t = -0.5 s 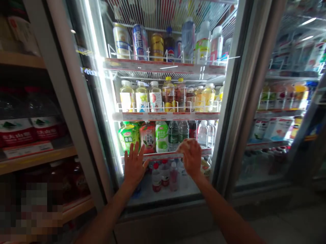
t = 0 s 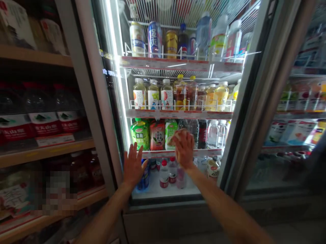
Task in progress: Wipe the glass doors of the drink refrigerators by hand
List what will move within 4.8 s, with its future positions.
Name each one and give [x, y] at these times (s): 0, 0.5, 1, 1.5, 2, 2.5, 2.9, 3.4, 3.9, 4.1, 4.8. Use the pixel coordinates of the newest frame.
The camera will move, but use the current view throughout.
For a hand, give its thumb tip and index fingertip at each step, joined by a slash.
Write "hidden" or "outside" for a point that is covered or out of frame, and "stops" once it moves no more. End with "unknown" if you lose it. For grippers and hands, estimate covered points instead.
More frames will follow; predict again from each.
small brownish wiping cloth: [180, 138] [143, 157] [142, 140] [170, 156] [190, 135] [198, 133] [219, 111] [218, 104] [217, 97] [209, 95] [191, 94]
left hand: [146, 159]/[143, 147] [128, 166]/[123, 153] [120, 164]/[115, 152] [143, 156]/[141, 143] [160, 143]/[160, 130] [163, 126]/[160, 111] unknown
right hand: [176, 151]/[172, 142] [143, 161]/[134, 157] [142, 156]/[135, 150] [170, 158]/[162, 155] [187, 149]/[182, 142] [201, 136]/[193, 132] [214, 118]/[213, 107] unknown

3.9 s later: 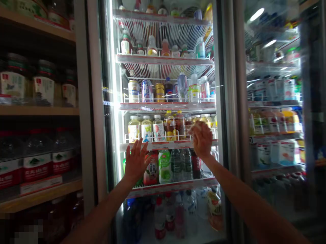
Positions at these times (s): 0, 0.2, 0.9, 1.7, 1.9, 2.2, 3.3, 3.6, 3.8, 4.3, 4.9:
small brownish wiping cloth: [198, 129] [192, 128] [177, 127] [157, 124] [151, 122] [142, 111] [168, 129] [179, 140] [184, 147] [212, 156] [186, 178]
left hand: [150, 154]/[147, 140] [148, 147]/[142, 133] [147, 146]/[142, 133] [139, 134]/[133, 122] [133, 134]/[127, 123] [122, 139]/[117, 126] [144, 150]/[141, 134] [156, 156]/[154, 141] [163, 159]/[162, 144] [180, 176]/[180, 160] [172, 193]/[172, 178]
right hand: [192, 135]/[190, 126] [190, 137]/[188, 128] [183, 130]/[178, 123] unknown

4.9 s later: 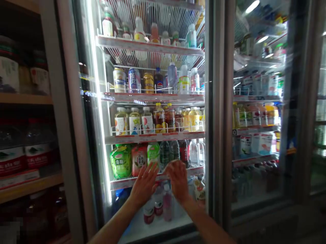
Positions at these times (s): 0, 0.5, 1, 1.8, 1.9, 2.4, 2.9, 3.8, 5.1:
small brownish wiping cloth: [173, 168] [166, 167] [165, 153] [147, 143] [156, 162] [154, 160] [141, 171] [143, 153] [189, 149]
left hand: [159, 182]/[159, 168] [143, 184]/[145, 170] [168, 159]/[171, 152] [150, 160]/[156, 154] [157, 166]/[161, 160] [152, 169]/[159, 165] [136, 174]/[144, 169] [142, 160]/[149, 154] [188, 153]/[196, 150]
right hand: [175, 173]/[169, 163] [163, 175]/[156, 167] [180, 151]/[180, 141] [179, 149]/[178, 139] [179, 149]/[178, 139] unknown

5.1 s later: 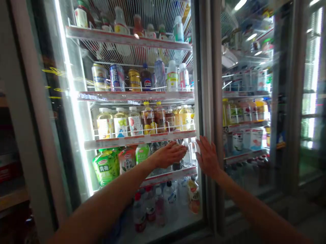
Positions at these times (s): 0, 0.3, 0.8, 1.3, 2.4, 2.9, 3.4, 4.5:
small brownish wiping cloth: [179, 150] [193, 147] [157, 116] [130, 131] [84, 114] [128, 141] [92, 129] [113, 145]
left hand: [177, 155]/[186, 151] [192, 151]/[200, 147] [163, 132]/[168, 122] [131, 139]/[138, 131] [101, 125]/[99, 113] [125, 145]/[133, 138] [108, 142]/[110, 131] [115, 155]/[123, 147]
right hand: [197, 151]/[197, 139] [205, 150]/[206, 137] [188, 146]/[189, 132] [156, 135]/[153, 122] stops

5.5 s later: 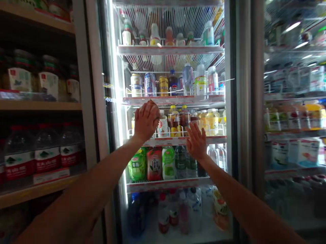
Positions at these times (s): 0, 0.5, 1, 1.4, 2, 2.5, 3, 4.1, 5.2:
small brownish wiping cloth: [151, 110] [166, 127] [223, 122] [224, 125] [194, 125] [177, 139] [175, 145] [220, 149] [184, 170]
left hand: [160, 125]/[161, 114] [168, 135]/[162, 117] [156, 145]/[151, 130] [156, 144]/[151, 130] [155, 144]/[151, 130] [155, 145]/[151, 131] [155, 155]/[152, 141] [161, 177]/[158, 162] [161, 185]/[163, 171]
right hand: [187, 140]/[186, 127] [167, 138]/[164, 123] [210, 127]/[216, 115] [211, 126]/[208, 121] [190, 133]/[187, 122] [179, 145]/[172, 136] [179, 153]/[171, 146] [206, 155]/[209, 142] [185, 180]/[179, 171]

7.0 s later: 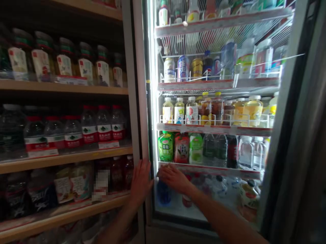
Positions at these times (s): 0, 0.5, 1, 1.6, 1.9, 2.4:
small brownish wiping cloth: [165, 171] [181, 153] [230, 141] [241, 166] [275, 135] [260, 118]
left hand: [150, 176]/[151, 162] [161, 169]/[161, 155] [189, 166]/[190, 151] [204, 161]/[206, 146] [205, 154]/[207, 139] [196, 135]/[193, 118]
right hand: [163, 177]/[157, 174] [183, 164]/[176, 159] [222, 155]/[219, 145] [240, 171]/[232, 161] [261, 145]/[262, 134] [247, 126]/[248, 114]

